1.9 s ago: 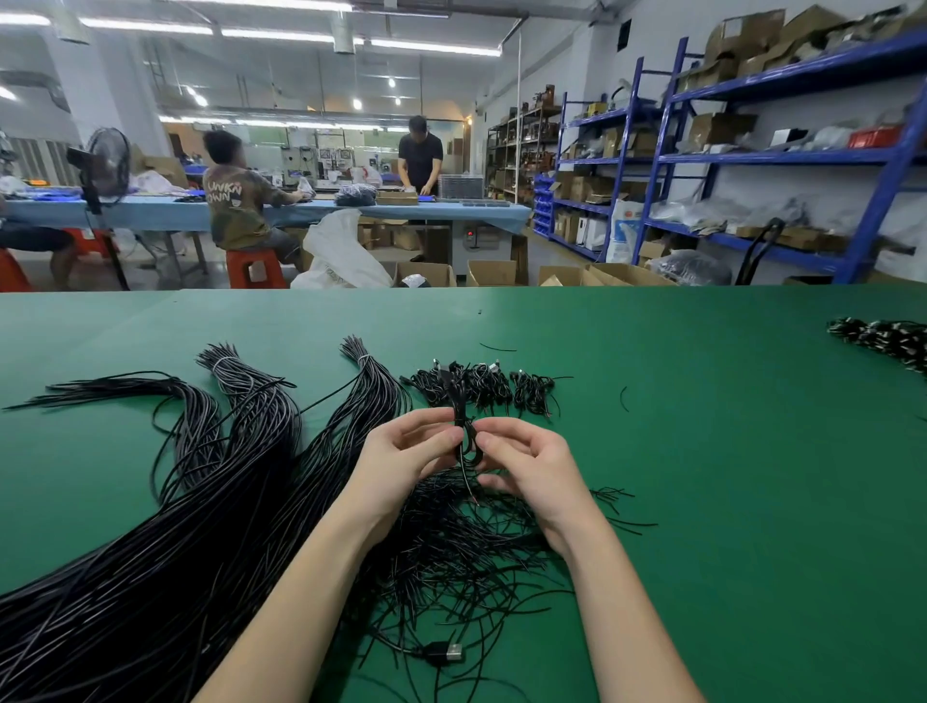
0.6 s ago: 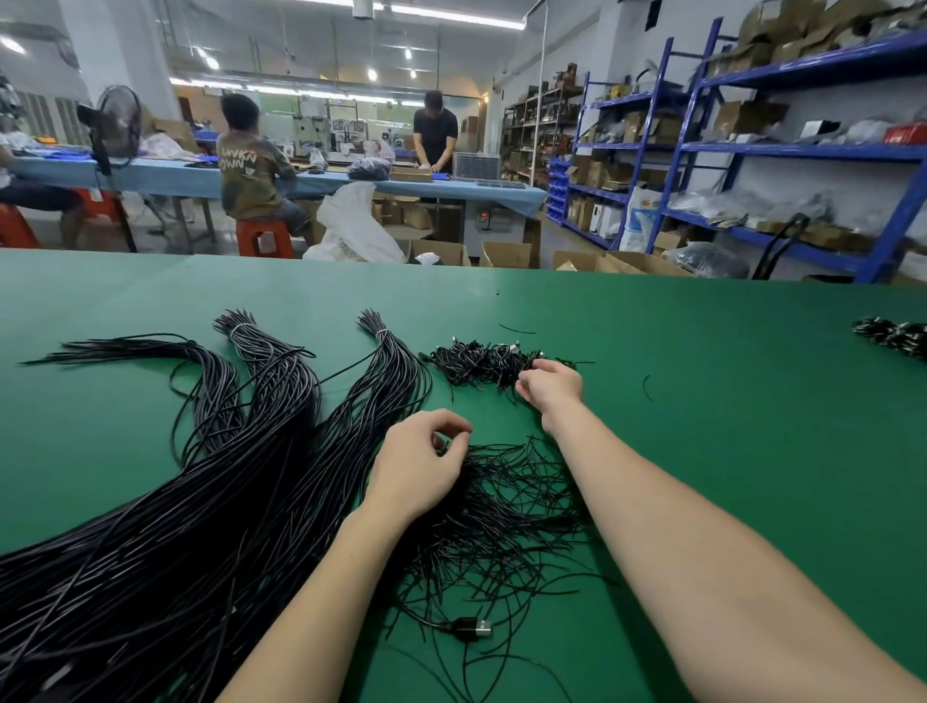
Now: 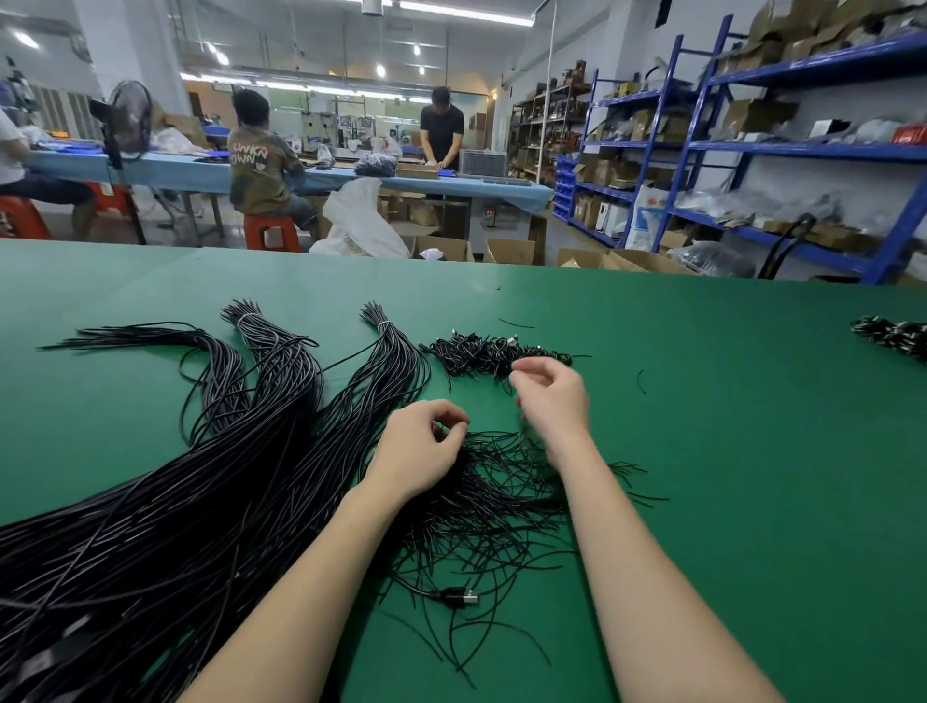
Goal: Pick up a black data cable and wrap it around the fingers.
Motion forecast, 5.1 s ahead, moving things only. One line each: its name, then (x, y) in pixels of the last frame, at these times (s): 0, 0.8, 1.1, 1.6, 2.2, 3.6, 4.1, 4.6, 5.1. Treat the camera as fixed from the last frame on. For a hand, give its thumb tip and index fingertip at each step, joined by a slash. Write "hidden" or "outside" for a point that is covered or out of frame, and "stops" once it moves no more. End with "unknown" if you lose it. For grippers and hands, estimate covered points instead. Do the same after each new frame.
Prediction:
black data cable: hidden hidden (399, 424) (413, 442) (450, 462) (532, 403) (561, 350) (561, 365) (508, 408)
bundle of long black cables: (353, 420) (353, 420) (353, 420) (353, 420) (356, 416) (339, 410) (313, 414) stops
left hand: (463, 422)/(472, 423) (393, 422)/(371, 420) (407, 393)/(410, 414) (412, 406)/(426, 417) (414, 405)/(410, 394) (388, 378)/(378, 378) (516, 383)/(492, 344) (544, 383)/(540, 443) (465, 296)/(462, 294)
right hand: (515, 376)/(510, 364) (418, 428)/(415, 433) (393, 415)/(398, 421) (418, 415)/(414, 438) (436, 438)/(413, 428) (520, 385)/(490, 392) (562, 335)/(531, 334) (584, 336)/(567, 339) (524, 424)/(516, 439)

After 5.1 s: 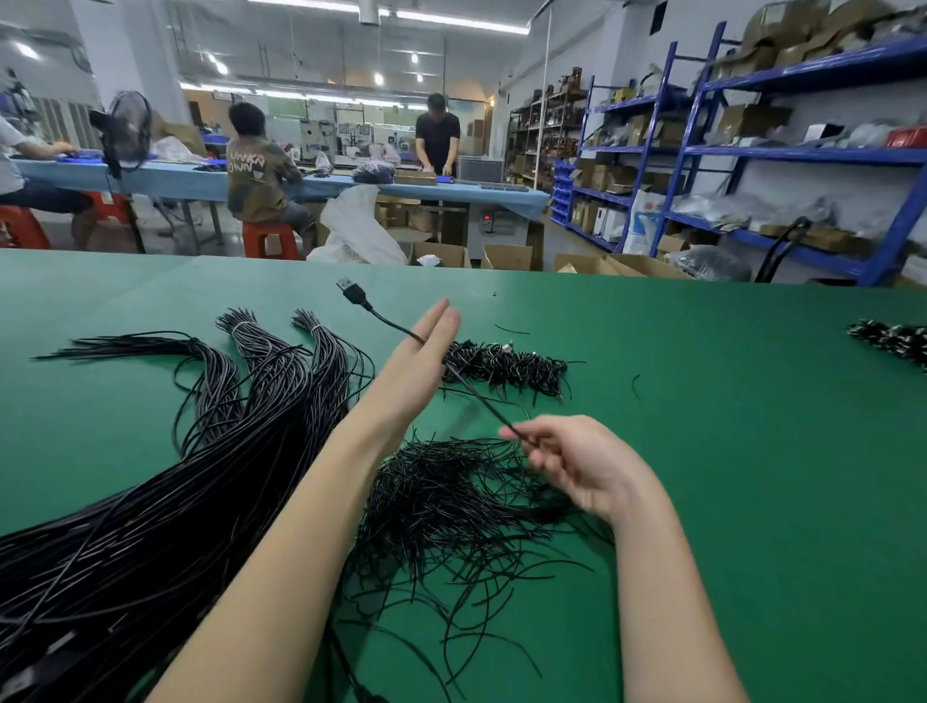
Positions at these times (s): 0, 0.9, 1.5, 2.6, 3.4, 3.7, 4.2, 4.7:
black data cable: (500, 417) (428, 412) (414, 359) (412, 372) (433, 382) (433, 385) (440, 389) (460, 398)
left hand: (455, 307)/(453, 304) (458, 314)/(528, 383) (385, 296)/(434, 292) (404, 313)/(452, 335) (438, 334)/(476, 379) (463, 350)/(477, 359) (466, 362)/(485, 376) (489, 384)/(496, 403)
right hand: (516, 433)/(508, 448) (441, 441)/(451, 465) (430, 364)/(422, 381) (442, 359)/(433, 384) (460, 355)/(448, 356) (453, 392)/(460, 380) (450, 407)/(463, 418) (466, 372)/(449, 350)

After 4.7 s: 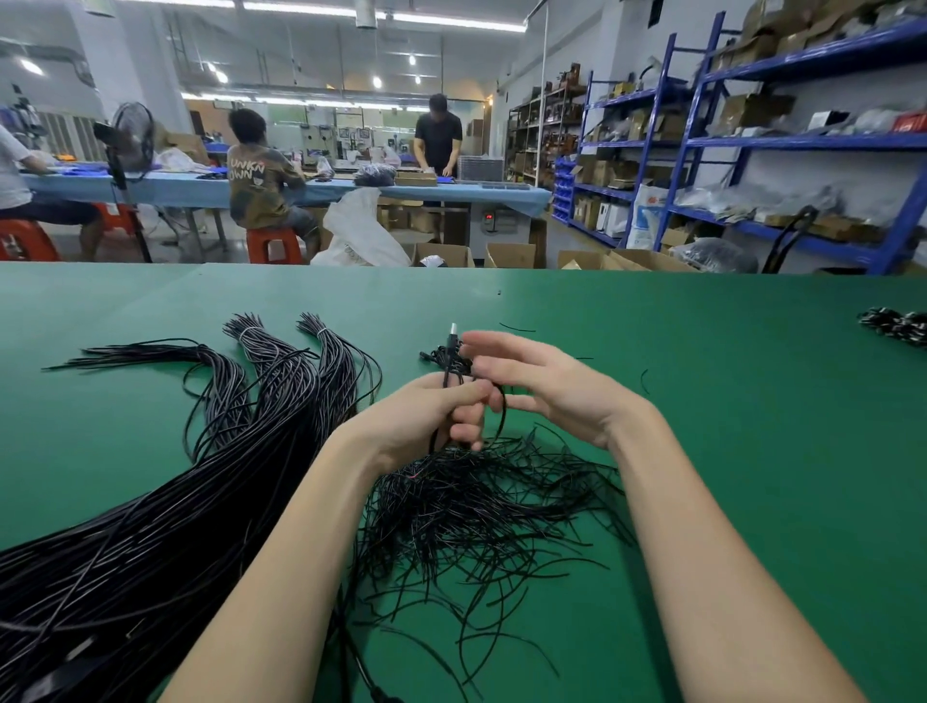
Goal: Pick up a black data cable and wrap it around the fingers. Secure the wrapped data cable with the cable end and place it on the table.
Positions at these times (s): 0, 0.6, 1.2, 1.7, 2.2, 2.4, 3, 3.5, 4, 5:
black data cable: (466, 397) (481, 396) (474, 389) (488, 383) (492, 380) (490, 390) (438, 383) (438, 386) (439, 386) (490, 384)
black twist tie: hidden hidden hidden hidden hidden hidden hidden hidden (494, 453) (495, 400)
left hand: (496, 383)/(503, 401) (491, 363)/(512, 384) (479, 385)/(484, 402) (486, 383)/(509, 392) (495, 383)/(495, 380) (489, 399)/(491, 395) (449, 375)/(450, 379) (452, 378)/(451, 383) (451, 377)/(454, 382) (488, 385)/(488, 383)
right hand: (472, 371)/(454, 350) (458, 334)/(471, 371) (458, 336)/(502, 382) (489, 357)/(498, 373) (495, 365)/(500, 369) (489, 373)/(498, 380) (453, 471)/(464, 466) (454, 483)/(463, 477) (493, 451)/(493, 458) (501, 399)/(503, 399)

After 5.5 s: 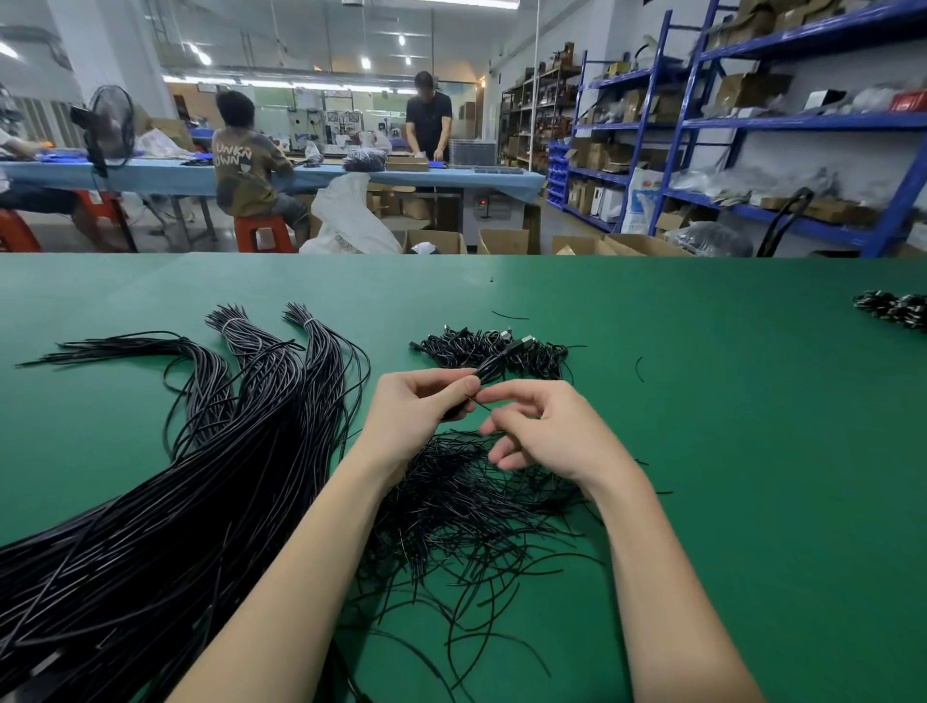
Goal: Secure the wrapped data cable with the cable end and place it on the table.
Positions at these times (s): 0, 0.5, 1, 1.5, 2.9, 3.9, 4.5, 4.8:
black data cable: (477, 377) (489, 376) (489, 378) (498, 378) (491, 378) (501, 428) (476, 385) (474, 387)
black twist tie: (482, 404) (492, 379) (474, 397) (496, 383) (494, 387) (507, 418) (488, 373) (488, 377)
left hand: (474, 383)/(476, 377) (488, 383)/(492, 375) (486, 383)/(489, 373) (492, 387)/(496, 377) (489, 373)/(499, 363) (507, 435)/(504, 427) (482, 382)/(486, 379) (485, 378)/(488, 378)
right hand: (498, 411)/(475, 402) (492, 378)/(493, 387) (489, 402)/(488, 402) (494, 388)/(494, 397) (493, 393)/(489, 399) (499, 417)/(501, 419) (496, 380)/(494, 384) (490, 392)/(489, 390)

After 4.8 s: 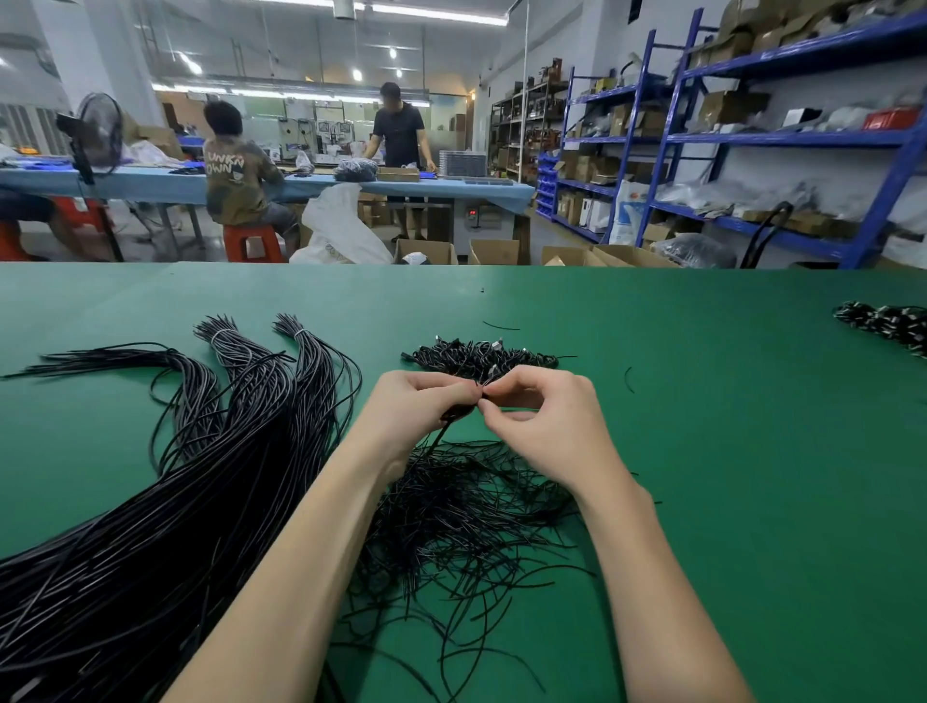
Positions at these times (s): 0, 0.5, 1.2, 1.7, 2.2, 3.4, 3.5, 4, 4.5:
black data cable: (468, 400) (482, 384) (489, 393) (480, 406) (502, 413) (484, 409) (484, 401) (495, 398) (483, 407)
black twist tie: (481, 390) (488, 380) (504, 397) (487, 392) (511, 407) (490, 401) (488, 391) (503, 393) (491, 410)
left hand: (479, 391)/(482, 391) (476, 382)/(480, 379) (493, 405)/(503, 391) (487, 388)/(482, 413) (481, 406)/(511, 395) (488, 413)/(496, 412) (488, 407)/(495, 406) (500, 398)/(498, 397) (488, 407)/(488, 397)
right hand: (483, 404)/(482, 402) (491, 381)/(491, 386) (501, 393)/(500, 398) (490, 391)/(490, 395) (508, 412)/(504, 409) (487, 398)/(496, 392) (486, 384)/(493, 389) (508, 387)/(509, 390) (494, 407)/(493, 422)

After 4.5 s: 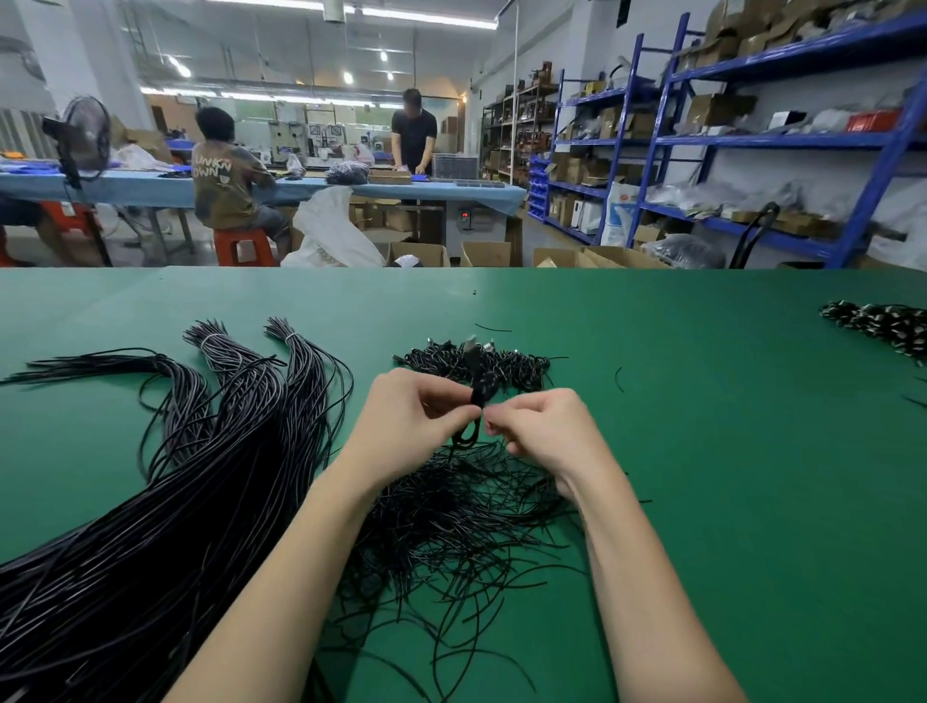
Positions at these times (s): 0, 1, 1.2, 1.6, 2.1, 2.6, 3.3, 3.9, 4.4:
black data cable: (474, 407) (487, 402) (478, 404) (468, 399) (474, 401) (473, 396) (469, 390) (514, 378) (514, 365)
black twist tie: (481, 410) (494, 398) (484, 394) (476, 390) (483, 403) (478, 396) (475, 387) hidden hidden
left hand: (478, 408)/(478, 398) (492, 405)/(488, 397) (483, 405)/(477, 402) (474, 400)/(475, 402) (484, 399)/(478, 385) (474, 394)/(477, 384) (470, 382)/(470, 373) (452, 391)/(464, 389) (458, 396)/(471, 400)
right hand: (484, 407)/(484, 423) (494, 387)/(498, 402) (485, 388)/(492, 383) (485, 391)/(484, 381) (484, 411)/(483, 414) (482, 395)/(482, 397) (482, 386)/(479, 390) (520, 365)/(520, 362) (514, 363)/(521, 349)

